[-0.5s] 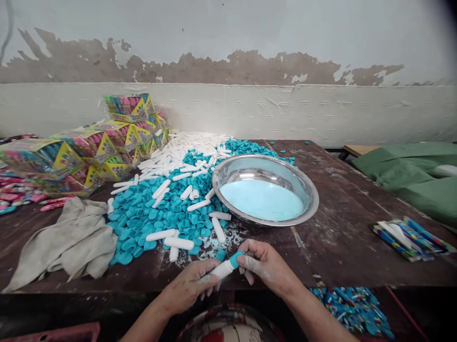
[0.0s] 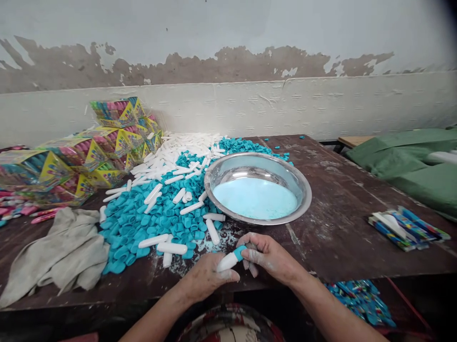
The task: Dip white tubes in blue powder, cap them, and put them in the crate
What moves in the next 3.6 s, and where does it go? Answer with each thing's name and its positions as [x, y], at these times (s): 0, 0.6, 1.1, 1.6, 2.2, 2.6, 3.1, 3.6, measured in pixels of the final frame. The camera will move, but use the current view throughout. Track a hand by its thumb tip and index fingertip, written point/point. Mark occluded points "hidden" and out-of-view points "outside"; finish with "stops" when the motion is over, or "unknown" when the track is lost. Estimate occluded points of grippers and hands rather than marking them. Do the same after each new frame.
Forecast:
white tube: [226, 262] [231, 264] [196, 281] outside [146, 289] [162, 275] [179, 266] [193, 265]
blue inner cap: [240, 253] [243, 259] [209, 271] outside [154, 272] [166, 259] [188, 253] [198, 251]
left hand: [239, 275]/[232, 277] [237, 271]/[227, 270] [209, 288]/[199, 287] outside [160, 283]/[158, 291] [181, 278]/[186, 270] [185, 271]/[185, 271] [205, 267]/[206, 270]
right hand: [242, 253]/[240, 252] [243, 259]/[248, 256] [228, 264]/[224, 245] [222, 263]/[220, 252] [188, 251]/[187, 252] [198, 271]/[188, 261] [220, 255]/[218, 251] [210, 261]/[212, 249]

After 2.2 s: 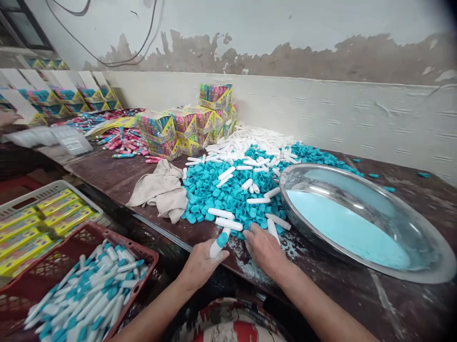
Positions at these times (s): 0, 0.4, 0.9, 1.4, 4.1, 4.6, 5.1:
white tube: [216, 249] [233, 246] [240, 246] [260, 254] hidden hidden hidden
white tube: [229, 224] [229, 224] [229, 224] [229, 224] [229, 224] [234, 224] [282, 224]
blue inner cap: [223, 239] [237, 235] [250, 240] [267, 245] hidden hidden hidden
left hand: [228, 251]/[223, 256] [254, 261]/[250, 254] [245, 254]/[244, 254] [274, 264]/[271, 267] [200, 217]/[203, 213] [224, 224]/[231, 221] [287, 261]/[295, 244]
right hand: [248, 238]/[245, 238] [269, 264]/[262, 250] [282, 261]/[278, 255] [279, 262]/[279, 251] unknown

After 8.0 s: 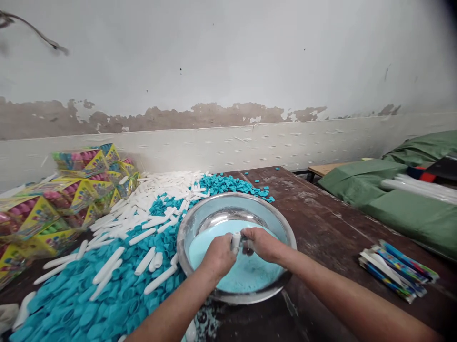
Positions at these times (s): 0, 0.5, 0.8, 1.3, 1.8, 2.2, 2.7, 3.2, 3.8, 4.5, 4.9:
white tube: [236, 242] [223, 248] [207, 255] outside outside outside outside outside outside outside outside
left hand: [234, 247]/[233, 246] [221, 252]/[229, 249] [210, 257]/[216, 253] outside outside outside outside outside outside outside outside
right hand: [246, 246]/[237, 246] [250, 249]/[238, 230] [249, 255]/[241, 244] outside outside outside outside outside outside [165, 327]/[170, 330] outside

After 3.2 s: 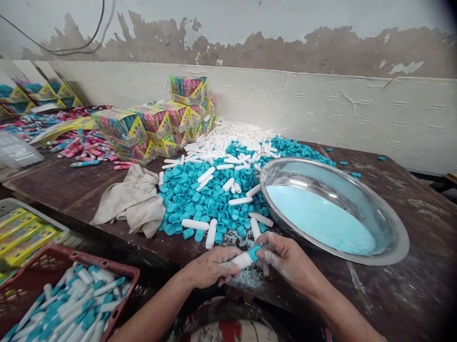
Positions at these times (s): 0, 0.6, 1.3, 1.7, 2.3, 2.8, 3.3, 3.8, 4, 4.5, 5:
white tube: [241, 261] [249, 261] [194, 238] [224, 242] [226, 253] [224, 260] hidden hidden hidden hidden hidden
white tube: [195, 224] [195, 224] [195, 224] [195, 224] [195, 224] [195, 224] [195, 224] [197, 228] [211, 229] [323, 210] hidden
blue inner cap: [255, 254] [258, 260] [202, 229] [233, 236] [238, 251] hidden hidden hidden hidden hidden hidden
blue outer cap: hidden hidden hidden hidden [255, 248] [234, 258] hidden hidden hidden hidden hidden
left hand: [241, 268]/[242, 271] [245, 267]/[242, 261] [204, 237]/[200, 238] [234, 244]/[236, 239] [227, 256]/[234, 247] [224, 264]/[222, 258] [98, 290]/[92, 271] [185, 226]/[189, 226] [201, 229]/[206, 229] [281, 217]/[273, 211] [287, 211]/[279, 217]
right hand: [256, 252]/[257, 252] [258, 263]/[263, 261] [246, 231]/[247, 235] [243, 240]/[239, 239] [256, 249]/[257, 249] [233, 262]/[237, 256] [261, 258]/[258, 249] [250, 262]/[247, 258] [245, 257]/[239, 240] [328, 219]/[317, 213] [308, 221]/[303, 224]

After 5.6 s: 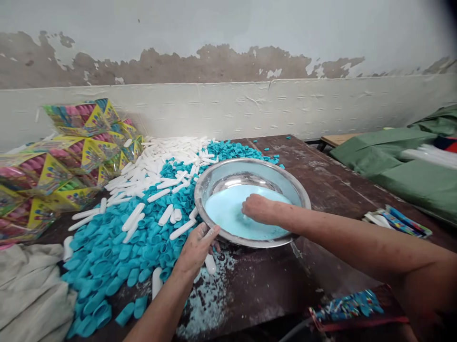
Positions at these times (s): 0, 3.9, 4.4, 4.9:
white tube: hidden hidden [136, 319] outside

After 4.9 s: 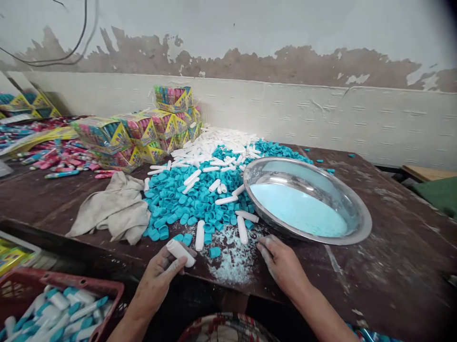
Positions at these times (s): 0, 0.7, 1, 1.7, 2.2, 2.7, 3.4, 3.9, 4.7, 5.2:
white tube: [181, 253] [172, 259] [192, 262] [198, 267] [221, 273] [232, 261] [203, 254] [228, 257] [233, 271] [221, 279]
blue inner cap: [215, 252] [212, 251] [213, 251] [218, 253] [233, 266] [240, 260] [212, 246] [233, 248] [244, 269] hidden
blue outer cap: hidden hidden hidden hidden hidden hidden hidden [246, 257] [257, 266] [232, 276]
left hand: [187, 257]/[190, 254] [178, 260]/[185, 255] [197, 266]/[202, 256] [199, 274]/[199, 282] [229, 284]/[219, 283] [225, 268]/[227, 264] [216, 252]/[208, 261] [245, 262]/[243, 260] [237, 274]/[233, 278] [219, 287]/[218, 283]
right hand: [259, 245]/[253, 242] [216, 252]/[215, 247] [218, 256]/[211, 250] [218, 255]/[220, 255] [231, 268]/[233, 266] [245, 267]/[243, 263] [250, 231]/[249, 228] [246, 264]/[245, 255] [256, 268]/[258, 268] [229, 283]/[233, 281]

